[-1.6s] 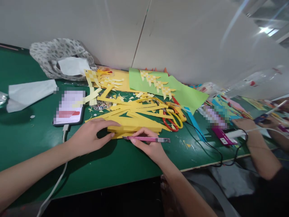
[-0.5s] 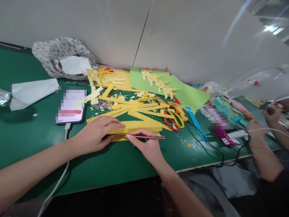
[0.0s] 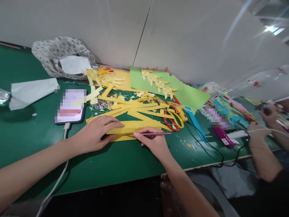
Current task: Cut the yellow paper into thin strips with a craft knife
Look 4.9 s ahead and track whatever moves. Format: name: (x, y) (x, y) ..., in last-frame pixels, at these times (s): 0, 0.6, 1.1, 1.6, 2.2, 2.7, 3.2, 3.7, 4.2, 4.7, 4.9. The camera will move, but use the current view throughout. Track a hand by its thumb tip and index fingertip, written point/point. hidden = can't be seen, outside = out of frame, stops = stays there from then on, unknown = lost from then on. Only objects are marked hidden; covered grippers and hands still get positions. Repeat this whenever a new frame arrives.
pink craft knife: (152, 134) (164, 135) (144, 136) (152, 134) (143, 134) (157, 133) (143, 134) (153, 135) (150, 134) (157, 133) (159, 133)
right hand: (134, 134)/(136, 135) (145, 133)/(148, 134) (127, 134)/(132, 137) (134, 134)/(139, 135) (125, 134)/(131, 136) (138, 134)/(143, 135) (126, 134)/(131, 136) (135, 133)/(139, 135) (132, 133)/(137, 135) (140, 132)/(144, 134) (141, 132)/(145, 134)

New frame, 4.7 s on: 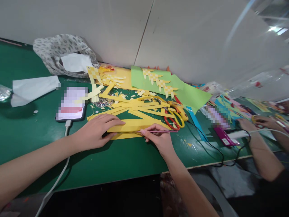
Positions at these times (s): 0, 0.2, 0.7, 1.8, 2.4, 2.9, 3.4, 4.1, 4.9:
pink craft knife: (158, 131) (160, 131) (162, 132) (151, 132) (164, 132) (168, 122) (161, 119) (173, 124) (157, 126)
folded yellow paper sheet: (132, 128) (132, 128) (131, 128) (135, 128) (139, 133) (138, 126) (136, 123) stops
left hand: (114, 130)/(124, 123) (115, 131)/(124, 124) (110, 131)/(122, 122) (126, 135)/(132, 125) (125, 136)/(134, 126) (125, 135)/(133, 124) (125, 137)/(131, 122) (123, 132)/(131, 126) (123, 132)/(130, 126)
right hand: (141, 131)/(145, 132) (142, 131)/(146, 132) (142, 130)/(147, 132) (145, 127)/(142, 122) (153, 121)/(156, 121) (152, 119)/(160, 112) (147, 118)/(155, 110) (165, 113)/(160, 111) (150, 122)/(152, 125)

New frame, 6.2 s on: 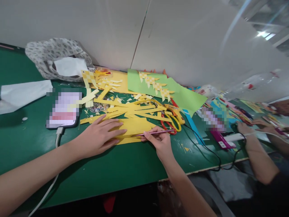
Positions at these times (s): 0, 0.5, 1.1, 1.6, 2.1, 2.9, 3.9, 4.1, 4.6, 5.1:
pink craft knife: (156, 133) (169, 133) (167, 137) (146, 136) (158, 133) (172, 134) (147, 134) (150, 133) (172, 133) (185, 136)
right hand: (144, 133)/(149, 135) (158, 132)/(161, 135) (154, 133)/(157, 137) (133, 136)/(139, 139) (148, 133)/(152, 135) (160, 132)/(163, 134) (133, 134)/(139, 137) (136, 134)/(142, 136) (160, 132)/(164, 134) (169, 131)/(172, 134)

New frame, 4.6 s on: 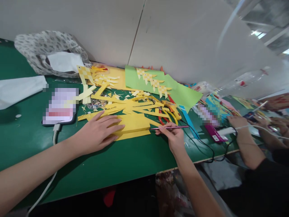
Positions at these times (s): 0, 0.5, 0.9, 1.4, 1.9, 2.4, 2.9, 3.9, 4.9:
pink craft knife: (170, 128) (182, 130) (139, 147) (135, 153) (153, 143) (155, 146) (175, 123) (147, 127) (156, 141)
folded yellow paper sheet: (130, 126) (129, 125) (128, 123) (127, 122) (128, 122) (128, 122) (129, 122) (134, 120) (136, 131)
thin yellow paper strip: hidden hidden (123, 137) (119, 143) (136, 134) (131, 169) hidden hidden hidden
left hand: (116, 135)/(123, 128) (116, 135)/(124, 128) (116, 135)/(122, 126) (113, 131)/(121, 127) (113, 131)/(122, 127) (114, 132)/(123, 127) (116, 132)/(122, 125) (113, 124)/(115, 125) (112, 131)/(117, 126)
right hand: (158, 127)/(161, 129) (166, 125)/(169, 128) (132, 146)/(124, 141) (127, 155)/(123, 152) (146, 144)/(143, 143) (148, 147)/(149, 149) (164, 117)/(175, 122) (142, 129)/(139, 132) (147, 133)/(132, 131)

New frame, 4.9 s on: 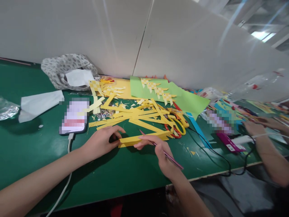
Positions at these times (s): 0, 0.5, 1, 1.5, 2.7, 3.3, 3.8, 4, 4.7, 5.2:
pink craft knife: (163, 151) (155, 144) (153, 146) (149, 142) (145, 142) stops
folded yellow paper sheet: (142, 140) (140, 139) (140, 138) stops
right hand: (154, 143)/(138, 140) (154, 135)/(145, 140) (141, 146)/(143, 143) (140, 146)/(139, 140) (132, 141)/(137, 144) stops

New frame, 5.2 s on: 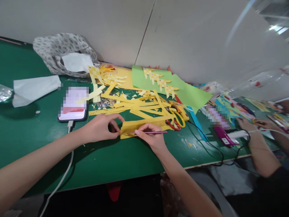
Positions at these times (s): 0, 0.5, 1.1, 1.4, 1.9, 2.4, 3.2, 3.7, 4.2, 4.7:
pink craft knife: (148, 133) (148, 133) (147, 133) (152, 130) (158, 129) (150, 130) (149, 130) (152, 129) stops
right hand: (135, 131)/(139, 133) (134, 132)/(138, 134) (134, 132)/(138, 134) (140, 130)/(143, 132) (145, 129)/(148, 131) (137, 130)/(140, 132) (135, 131)/(139, 133) (138, 130)/(142, 131) stops

